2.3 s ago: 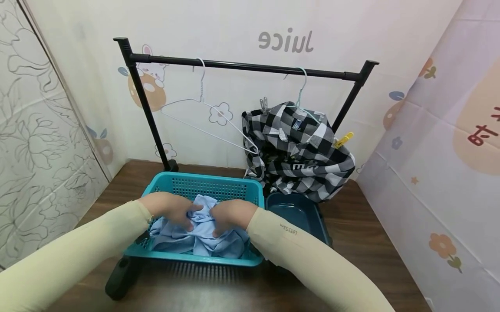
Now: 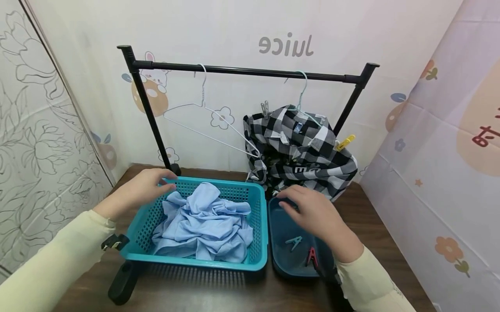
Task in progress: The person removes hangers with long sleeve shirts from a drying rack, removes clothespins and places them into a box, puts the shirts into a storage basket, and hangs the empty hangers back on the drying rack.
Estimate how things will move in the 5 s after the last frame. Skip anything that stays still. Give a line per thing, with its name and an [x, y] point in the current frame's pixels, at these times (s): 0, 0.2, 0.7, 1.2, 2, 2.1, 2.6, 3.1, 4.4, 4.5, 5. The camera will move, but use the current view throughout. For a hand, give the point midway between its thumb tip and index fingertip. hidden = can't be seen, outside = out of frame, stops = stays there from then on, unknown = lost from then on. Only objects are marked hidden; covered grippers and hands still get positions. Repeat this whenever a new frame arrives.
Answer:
black and white checkered shirt: [298, 153] [298, 153] [298, 153] [298, 153] [298, 153] [298, 153] [297, 155] [297, 155] [288, 166] [286, 170] [285, 181]
mint green hanger: [299, 107] [299, 107] [299, 107] [299, 107] [299, 107] [299, 107] [298, 108] [298, 108] [293, 131] [291, 136] [283, 158]
yellow clothespin: [345, 142] [345, 142] [345, 142] [345, 142] [345, 142] [345, 142] [345, 142] [347, 141] [346, 160] [344, 165] [336, 183]
gray clothespin: [265, 108] [265, 108] [265, 108] [265, 108] [265, 108] [265, 108] [265, 108] [262, 111] [254, 131] [252, 137] [246, 159]
left hand: [181, 183] [176, 177] [163, 157] [155, 137] [162, 122] [162, 122] [163, 126] [164, 130] stops
right hand: [287, 203] [298, 199] [328, 191] [351, 185] [361, 160] [359, 157] [352, 150] [353, 148] [354, 170] [352, 175] [346, 192]

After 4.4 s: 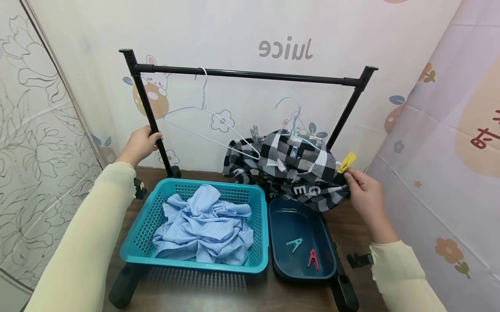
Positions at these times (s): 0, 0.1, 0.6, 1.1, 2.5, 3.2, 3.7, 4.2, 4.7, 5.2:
black and white checkered shirt: [289, 168] [287, 172] [286, 182] [279, 185] [234, 158] [226, 181] [230, 186] [228, 191] [232, 194] [232, 194]
mint green hanger: [294, 133] [291, 138] [284, 160] [269, 164] [247, 122] [235, 152] [237, 157] [233, 163] [237, 169] [237, 170]
yellow clothespin: [346, 162] [344, 167] [337, 185] [332, 188] [307, 156] [293, 177] [294, 182] [290, 187] [293, 198] [293, 197]
gray clothespin: [255, 133] [253, 139] [247, 161] [236, 165] [186, 123] [183, 155] [185, 161] [182, 168] [185, 171] [185, 171]
right hand: [354, 171] [352, 176] [347, 193] [342, 197] [310, 168] [299, 189] [300, 194] [297, 199] [300, 197] [304, 193]

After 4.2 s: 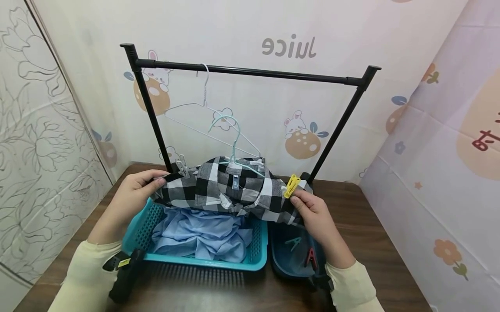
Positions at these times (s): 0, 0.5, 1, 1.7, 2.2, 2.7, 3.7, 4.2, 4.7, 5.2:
black and white checkered shirt: [229, 189] [233, 193] [233, 193] [230, 189] [227, 179] [228, 178] [211, 182] [211, 187] stops
mint green hanger: [234, 161] [238, 168] [238, 168] [230, 159] [220, 145] [219, 143] [225, 144] [227, 133] [227, 149] [228, 150]
yellow clothespin: [291, 186] [294, 197] [294, 196] [307, 195] [316, 201] [313, 261] stops
gray clothespin: [182, 166] [186, 168] [185, 168] [179, 163] [170, 157] [169, 155] [175, 158] stops
left hand: [174, 177] [174, 179] [175, 179] [170, 175] [165, 171] [163, 170] [169, 172] stops
right hand: [298, 198] [301, 196] [305, 192] [320, 190] [325, 197] [329, 193] [226, 170] [177, 145] [174, 155] [174, 150]

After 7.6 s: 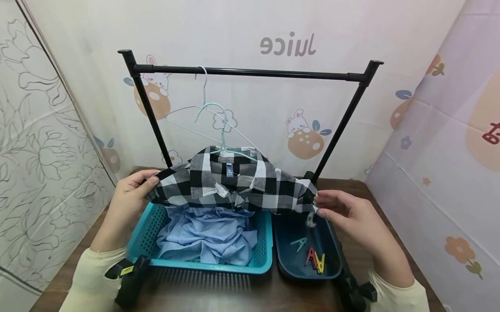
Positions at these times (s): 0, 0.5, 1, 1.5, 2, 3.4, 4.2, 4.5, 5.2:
black and white checkered shirt: [230, 183] [232, 184] [234, 187] [238, 187] [239, 188] [236, 191] [237, 193] stops
mint green hanger: [223, 150] [226, 153] [233, 160] [241, 159] [241, 161] [226, 170] [219, 175] [213, 182] [213, 184]
gray clothespin: [311, 219] [292, 266] stops
left hand: [166, 175] [167, 177] [170, 178] [172, 183] [169, 188] [181, 189] [191, 191] stops
right hand: [326, 203] [323, 193] [309, 197] [320, 193] [321, 191] [309, 196] [303, 200] [300, 201] [294, 203]

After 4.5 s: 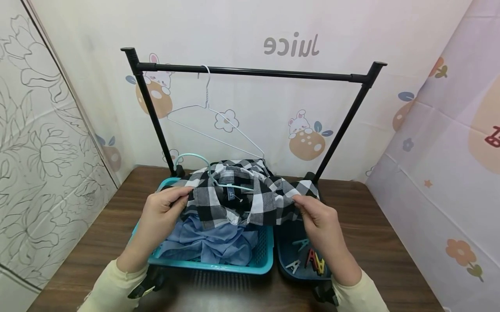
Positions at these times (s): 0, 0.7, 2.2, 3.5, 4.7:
left hand: [197, 192] [197, 192] [198, 194] [191, 190] [188, 187]
right hand: [302, 203] [297, 205] [291, 209] [304, 209] [308, 192]

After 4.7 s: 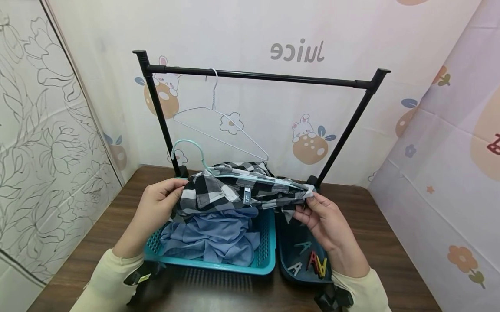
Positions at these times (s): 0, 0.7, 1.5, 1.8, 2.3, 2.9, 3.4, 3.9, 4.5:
black and white checkered shirt: [242, 192] [243, 192] [247, 197] [247, 198] [247, 201] stops
mint green hanger: [216, 175] [215, 174] [221, 176] [222, 178] [225, 182] [231, 194] [232, 191] [241, 184] [254, 176]
left hand: [193, 187] [195, 187] [195, 187] [196, 188] [196, 189] stops
right hand: [311, 193] [302, 196] [272, 232] [275, 240] [316, 212] [292, 211] [295, 208] [309, 202] [326, 197]

